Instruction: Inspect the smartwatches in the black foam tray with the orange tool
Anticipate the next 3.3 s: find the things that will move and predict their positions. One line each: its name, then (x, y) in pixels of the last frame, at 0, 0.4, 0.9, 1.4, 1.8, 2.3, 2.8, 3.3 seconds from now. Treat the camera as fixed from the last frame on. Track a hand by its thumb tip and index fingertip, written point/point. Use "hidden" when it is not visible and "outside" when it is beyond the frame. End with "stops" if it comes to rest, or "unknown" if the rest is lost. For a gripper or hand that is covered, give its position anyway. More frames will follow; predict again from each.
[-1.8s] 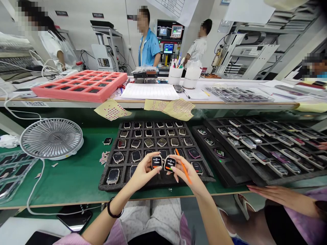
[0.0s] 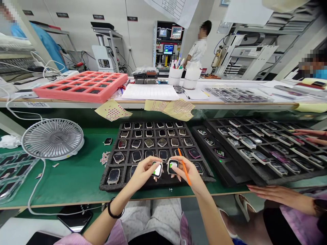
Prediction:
left hand: (160, 163)/(162, 163) (163, 171)/(163, 160) (159, 165)/(162, 158) (159, 165)/(162, 159) (156, 162)/(161, 159) (157, 163)/(159, 156) (162, 167)/(162, 159) (160, 163)/(159, 161)
right hand: (172, 166)/(170, 159) (176, 161)/(171, 160) (172, 165)/(170, 160) (174, 164)/(170, 160) (174, 162)/(169, 161) (171, 167)/(169, 160) (168, 168)/(168, 161) (169, 163)/(170, 163)

